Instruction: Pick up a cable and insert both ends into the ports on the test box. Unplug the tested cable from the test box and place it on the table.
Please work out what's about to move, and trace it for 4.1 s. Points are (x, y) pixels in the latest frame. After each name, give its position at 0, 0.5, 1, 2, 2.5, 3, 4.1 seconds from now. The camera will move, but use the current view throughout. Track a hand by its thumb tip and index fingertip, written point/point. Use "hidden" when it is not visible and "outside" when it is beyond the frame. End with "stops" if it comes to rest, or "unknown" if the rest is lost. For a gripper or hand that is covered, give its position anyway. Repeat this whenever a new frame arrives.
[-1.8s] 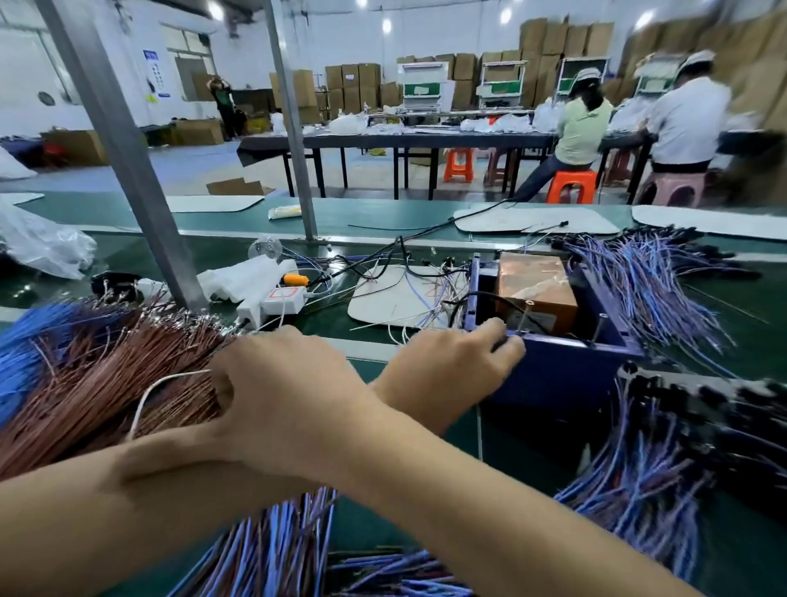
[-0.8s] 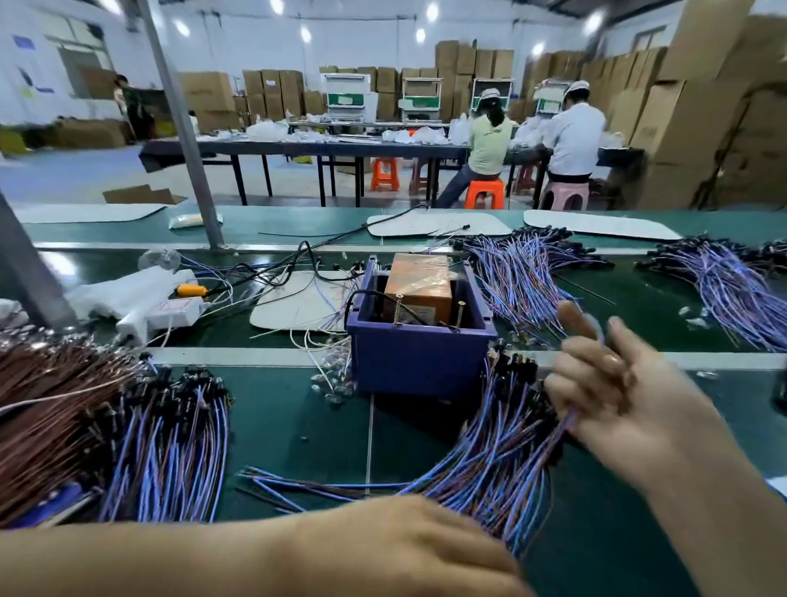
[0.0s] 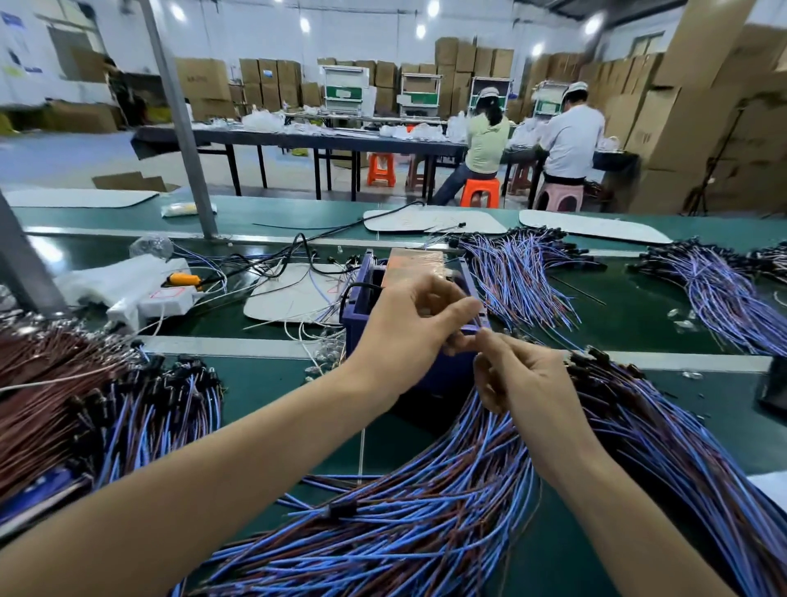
blue and brown cable with black socket: (484, 433) (495, 436) (452, 467) (462, 463) (354, 236) hidden hidden
left hand: (474, 303)/(471, 305) (438, 307)/(445, 317) (383, 309)/(400, 325) (427, 307)/(442, 312) unknown
right hand: (480, 324)/(449, 348) (493, 327)/(466, 342) (483, 334)/(464, 341) (438, 349)/(380, 398) (504, 315)/(481, 315) (497, 432)/(457, 413) (378, 537)/(344, 539)

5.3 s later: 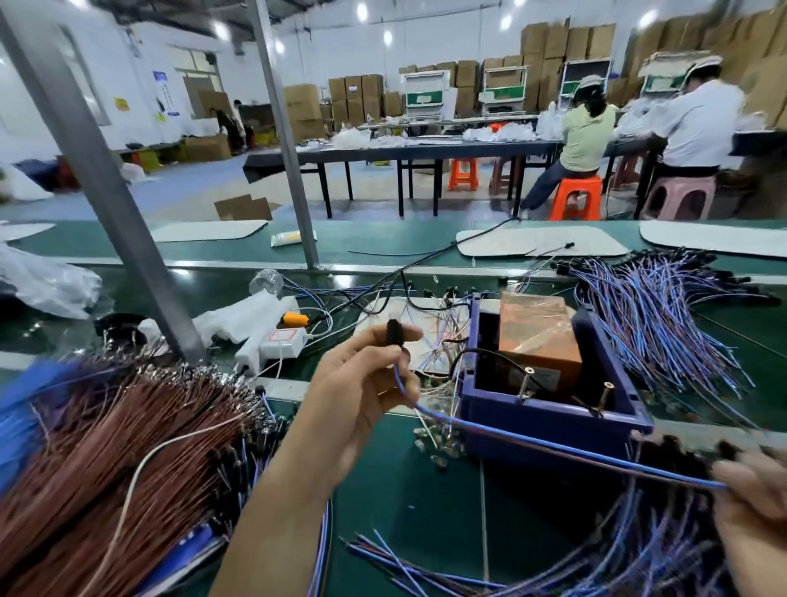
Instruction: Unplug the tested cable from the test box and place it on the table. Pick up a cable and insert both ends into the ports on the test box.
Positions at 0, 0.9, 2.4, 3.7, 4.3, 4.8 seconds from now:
blue and brown cable with black socket: (566, 450) (603, 557) (491, 564) (476, 530) (443, 466) hidden
left hand: (410, 361)/(429, 340) (585, 415)/(609, 429) (516, 392)/(528, 414) (473, 317)/(484, 324) unknown

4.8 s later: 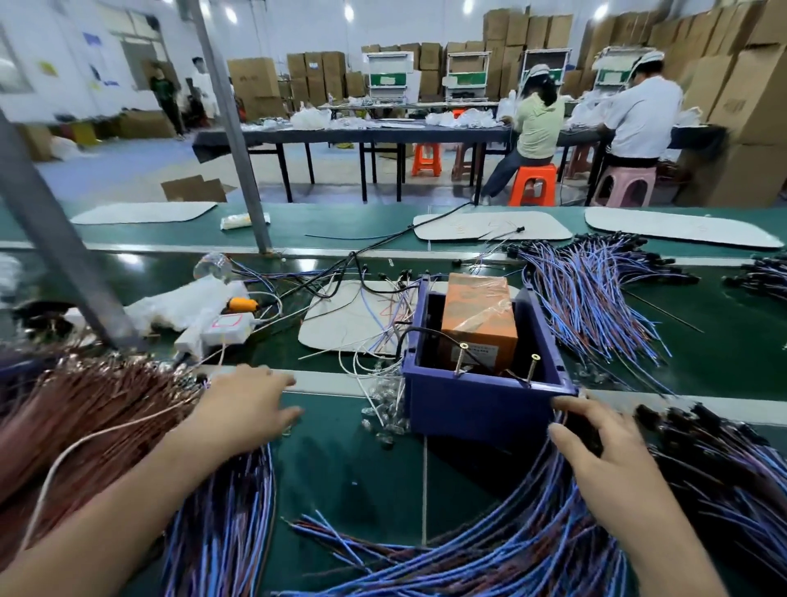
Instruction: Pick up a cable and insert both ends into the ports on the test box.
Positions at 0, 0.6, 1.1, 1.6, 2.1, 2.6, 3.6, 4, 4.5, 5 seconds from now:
blue and brown cable with black socket: hidden (267, 463) (471, 402) (493, 383) (507, 418) (558, 487) (491, 494) (463, 504) (465, 504) (475, 499)
left hand: (302, 404)/(297, 385) (296, 368)/(316, 342) (568, 536)/(573, 497) (464, 460)/(473, 400) (481, 483)/(496, 495) (408, 546)/(408, 548) (471, 362)/(479, 374) (437, 371)/(440, 390) (448, 367)/(449, 386) (453, 373)/(459, 375)
right hand: (544, 420)/(540, 400) (555, 384)/(548, 393) (463, 370)/(431, 363) (506, 360)/(556, 301) (536, 368)/(526, 321) (648, 376)/(636, 357) (563, 398)/(559, 383) (544, 403)/(537, 388) (544, 405)/(537, 384) (548, 397)/(541, 398)

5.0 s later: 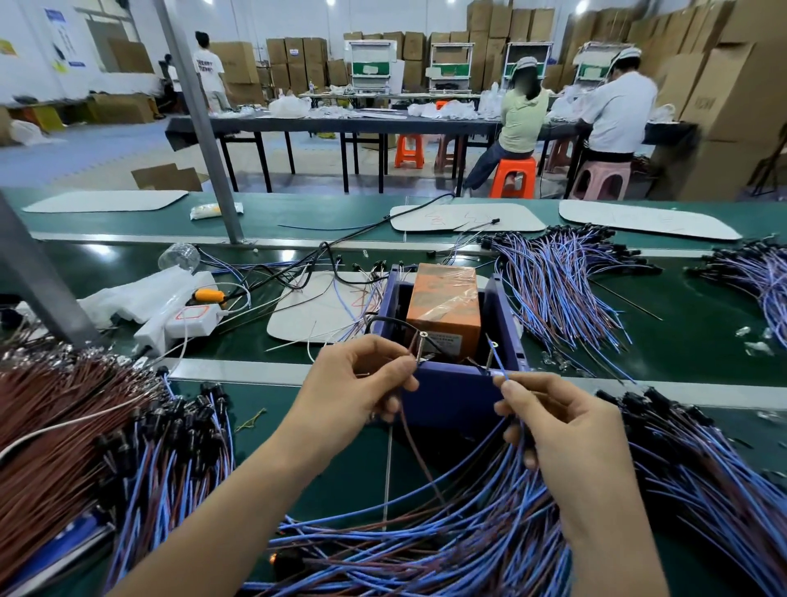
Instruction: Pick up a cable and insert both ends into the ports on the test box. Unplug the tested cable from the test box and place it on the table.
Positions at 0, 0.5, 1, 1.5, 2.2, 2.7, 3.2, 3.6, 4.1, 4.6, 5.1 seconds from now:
blue and brown cable with black socket: (430, 485) (430, 447) (448, 306) (446, 473) (453, 470) (453, 470) (453, 470) (453, 470) hidden hidden hidden
blue and brown cable with black socket: hidden hidden hidden hidden hidden hidden (227, 492) (226, 485) (330, 385) (504, 440) (494, 499)
left hand: (410, 361)/(415, 363) (394, 271)/(412, 259) unknown
right hand: (502, 383)/(494, 384) (428, 425)/(431, 437) (511, 372)/(466, 321) (585, 422)/(555, 409) (562, 405)/(586, 392) (548, 393)/(552, 383) (535, 390)/(526, 383) (538, 388)/(527, 383) (464, 359)/(379, 436) (644, 337)/(583, 356) (547, 352)/(501, 364)

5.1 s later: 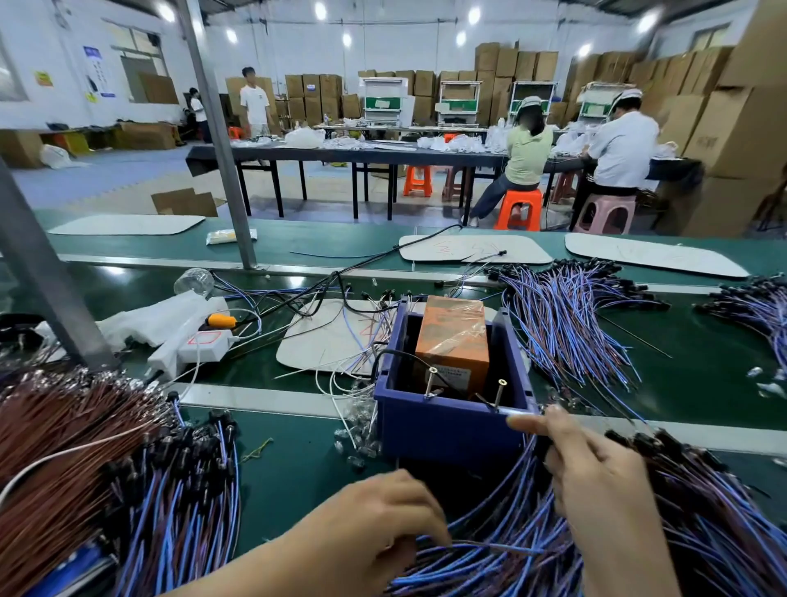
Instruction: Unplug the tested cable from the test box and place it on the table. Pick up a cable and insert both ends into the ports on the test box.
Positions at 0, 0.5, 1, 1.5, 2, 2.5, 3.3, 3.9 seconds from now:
blue and brown cable with black socket: (504, 545) (495, 520) (469, 515) (441, 532) (443, 532) (437, 536) (439, 535) (471, 519)
left hand: (424, 528)/(458, 544) (506, 417)/(518, 414) (430, 383)/(443, 395) (416, 395)/(430, 411) (419, 395)/(433, 409) (420, 397)/(430, 412) (414, 392)/(426, 405) (466, 397)/(476, 378)
right hand: (556, 394)/(510, 405) (517, 428)/(492, 447) (521, 420)/(507, 417) (517, 418)/(511, 423) (511, 414)/(504, 418) (520, 413)/(511, 419) (523, 415)/(511, 421) (467, 415)/(453, 411)

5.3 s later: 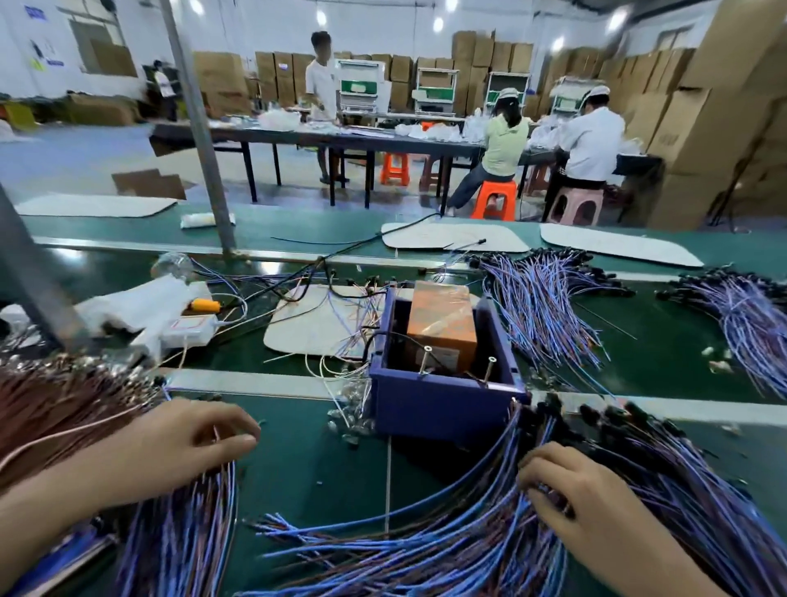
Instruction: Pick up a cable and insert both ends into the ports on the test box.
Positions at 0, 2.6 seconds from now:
left hand: (263, 449)/(270, 446) (484, 473)/(531, 458)
right hand: (515, 481)/(499, 478) (778, 62)/(770, 47)

